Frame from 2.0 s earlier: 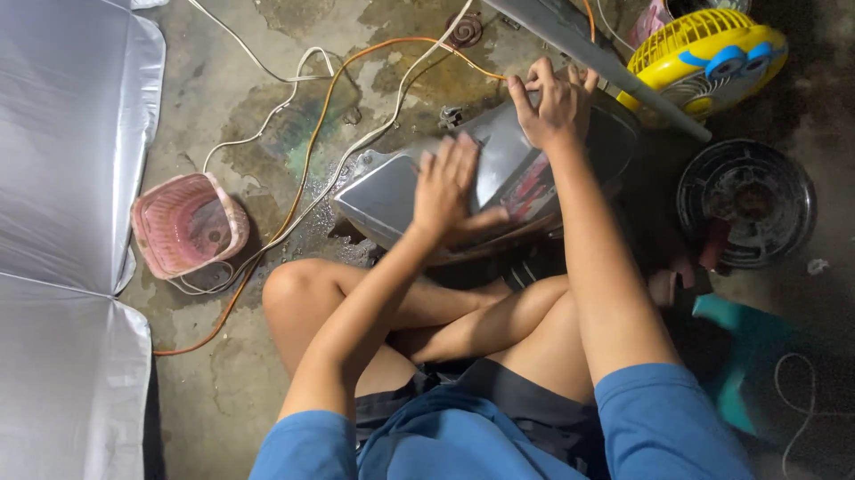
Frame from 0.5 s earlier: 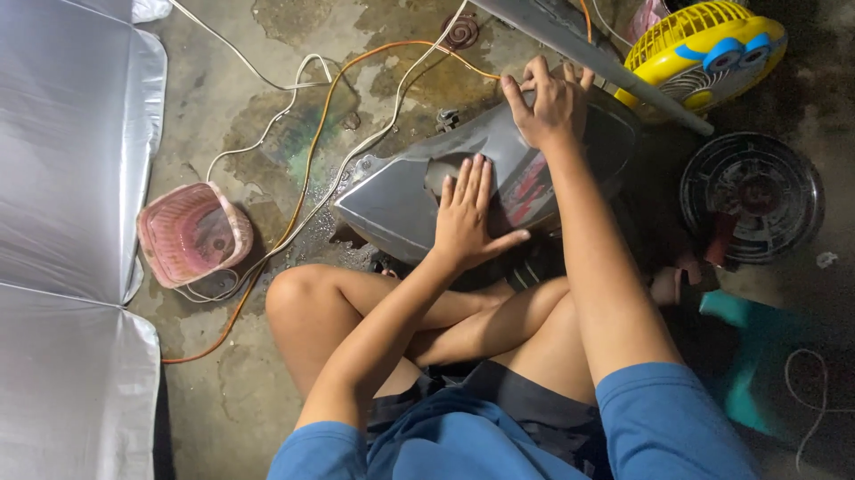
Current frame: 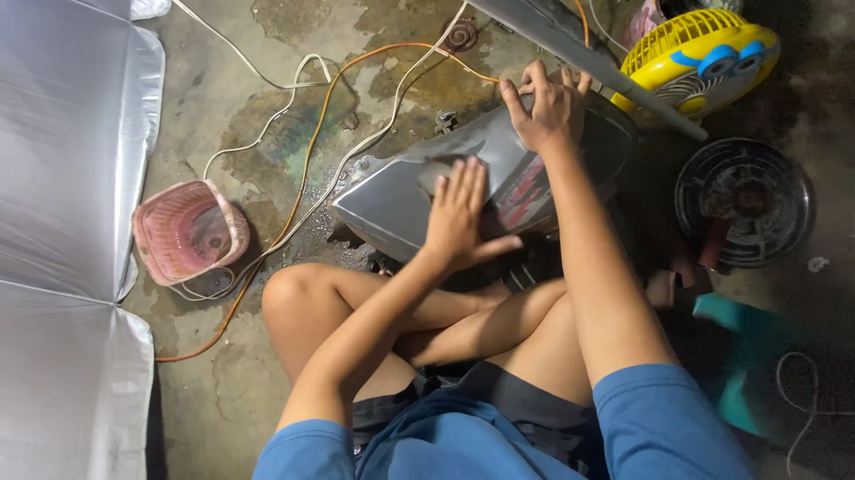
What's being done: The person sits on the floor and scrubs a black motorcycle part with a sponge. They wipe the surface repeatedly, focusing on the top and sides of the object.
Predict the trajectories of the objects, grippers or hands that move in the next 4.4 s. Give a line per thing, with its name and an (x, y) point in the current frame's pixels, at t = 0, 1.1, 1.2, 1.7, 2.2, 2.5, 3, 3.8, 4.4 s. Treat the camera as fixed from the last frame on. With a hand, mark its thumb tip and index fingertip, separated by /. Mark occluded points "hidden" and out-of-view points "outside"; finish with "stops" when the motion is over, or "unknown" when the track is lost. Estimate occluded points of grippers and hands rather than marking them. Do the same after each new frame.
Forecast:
dark gray scrubbing pad: (449, 180) (456, 149) (460, 138) (447, 164) (423, 212) (467, 139) (439, 169) (451, 142) (459, 129)
left hand: (520, 245)/(481, 166) (515, 205)/(485, 141) (524, 190)/(490, 128) (501, 218)/(478, 156) (479, 268)/(453, 202) (524, 188)/(497, 129) (500, 222)/(472, 162) (511, 198)/(481, 134) (522, 177)/(486, 118)

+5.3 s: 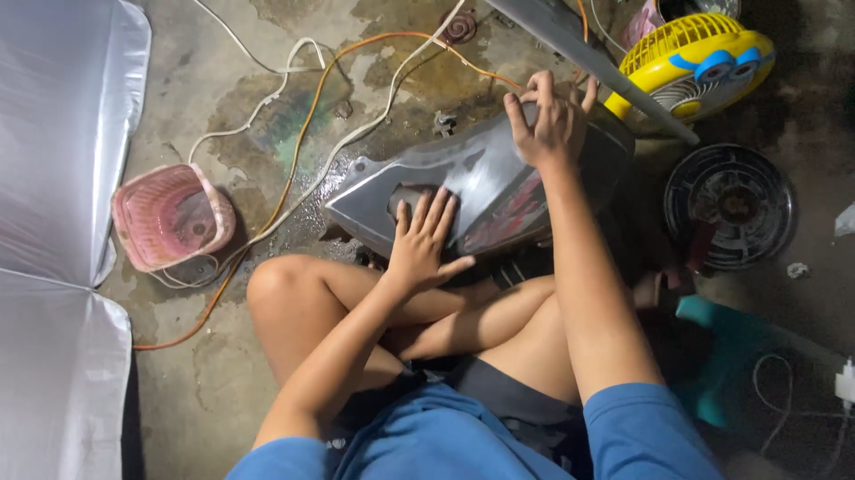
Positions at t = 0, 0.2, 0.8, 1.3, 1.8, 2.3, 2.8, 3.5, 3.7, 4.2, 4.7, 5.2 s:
dark gray scrubbing pad: (418, 207) (457, 141) (460, 140) (442, 185) (417, 216) (442, 184) (442, 168) (434, 192) (450, 159) (433, 175) (442, 157) (434, 165)
left hand: (474, 261)/(450, 198) (513, 195)/(487, 136) (516, 200)/(494, 136) (494, 246)/(475, 180) (470, 276)/(448, 211) (495, 241)/(473, 176) (499, 230)/(476, 161) (495, 255)/(465, 179) (513, 215)/(478, 146) (498, 230)/(462, 165) (498, 206)/(471, 146) (490, 222)/(471, 157)
right hand: (507, 95)/(529, 85) (506, 96)/(528, 86) (507, 94)/(532, 83) (508, 94)/(532, 81) (503, 93)/(533, 86) (508, 102)/(527, 93) (507, 108)/(522, 100) (514, 102)/(526, 91) (506, 105)/(521, 96) (508, 99)/(522, 97) (512, 128)/(518, 117) (515, 138)/(524, 125)

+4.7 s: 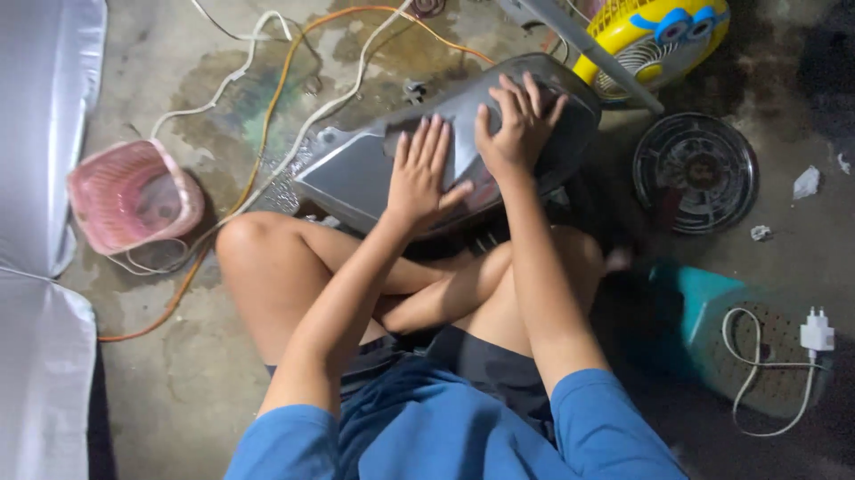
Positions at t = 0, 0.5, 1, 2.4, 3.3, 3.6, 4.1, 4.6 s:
dark gray scrubbing pad: (415, 139) (408, 147) (405, 176) (423, 140) (413, 163) (401, 145) (415, 157) (411, 156)
left hand: (474, 186)/(444, 126) (467, 202)/(445, 138) (460, 231)/(441, 164) (484, 194)/(456, 129) (474, 218)/(447, 152) (463, 198)/(433, 135) (478, 219)/(451, 145) (470, 214)/(444, 144)
right hand: (484, 107)/(489, 96) (487, 117)/(496, 104) (478, 119)/(486, 105) (478, 121)/(489, 107) stops

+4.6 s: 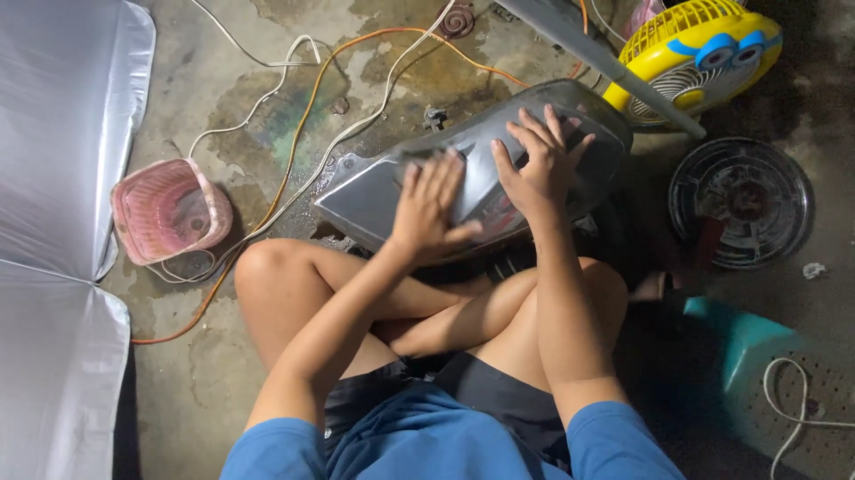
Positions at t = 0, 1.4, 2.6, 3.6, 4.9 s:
dark gray scrubbing pad: (426, 172) (420, 169) (434, 156) (440, 148) (423, 137)
left hand: (483, 233)/(460, 160) (472, 232)/(455, 162) (500, 219)/(471, 147) (510, 209)/(476, 140) (496, 187)/(461, 129)

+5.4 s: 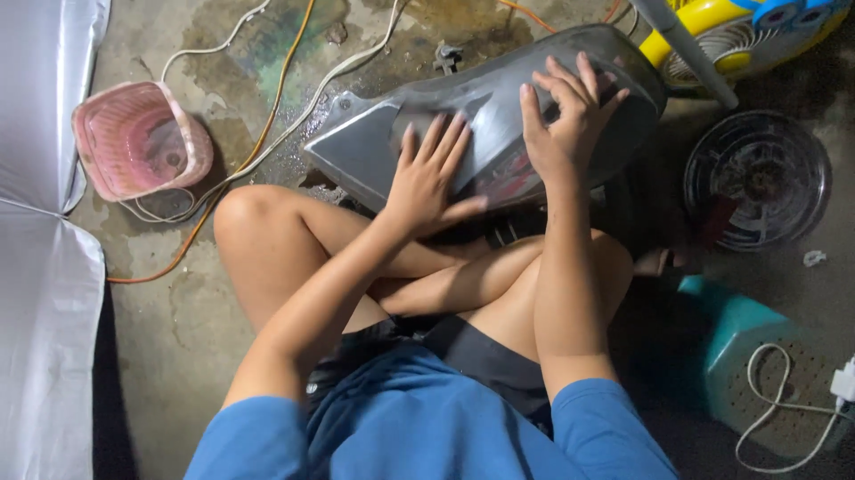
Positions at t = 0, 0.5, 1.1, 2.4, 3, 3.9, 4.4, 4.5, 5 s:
dark gray scrubbing pad: (423, 133) (406, 182) (423, 169) (446, 141) (445, 134) (439, 135) (426, 159) (430, 147) (433, 146)
left hand: (489, 204)/(466, 126) (463, 250)/(443, 181) (479, 240)/(461, 166) (503, 221)/(485, 136) (505, 213)/(483, 129) (495, 216)/(482, 134) (481, 229)/(466, 155) (488, 219)/(472, 143) (487, 225)/(475, 146)

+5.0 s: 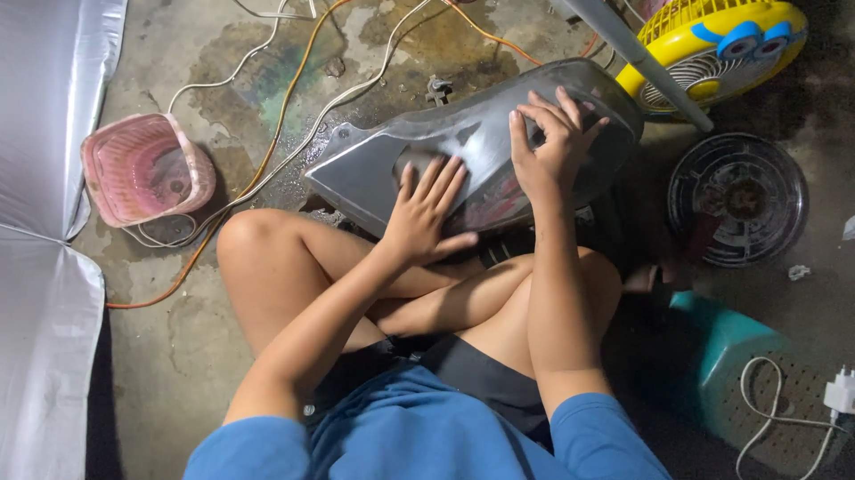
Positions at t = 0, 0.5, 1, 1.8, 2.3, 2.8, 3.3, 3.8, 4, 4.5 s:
dark gray scrubbing pad: (423, 169) (452, 115) (449, 117) (442, 128) (451, 126) (423, 174) (414, 196) (438, 151) (424, 184) (429, 170)
left hand: (478, 244)/(463, 168) (510, 191)/(491, 117) (509, 178)/(487, 112) (501, 200)/(483, 125) (512, 195)/(491, 119) (474, 243)/(463, 171) (469, 261)/(451, 194) (498, 214)/(478, 147) (479, 246)/(462, 179) (483, 227)/(465, 163)
right hand: (510, 114)/(515, 111) (522, 108)/(523, 116) (527, 110)/(523, 112) (543, 100)/(523, 109) (534, 105)/(521, 110) (523, 108)/(519, 113) stops

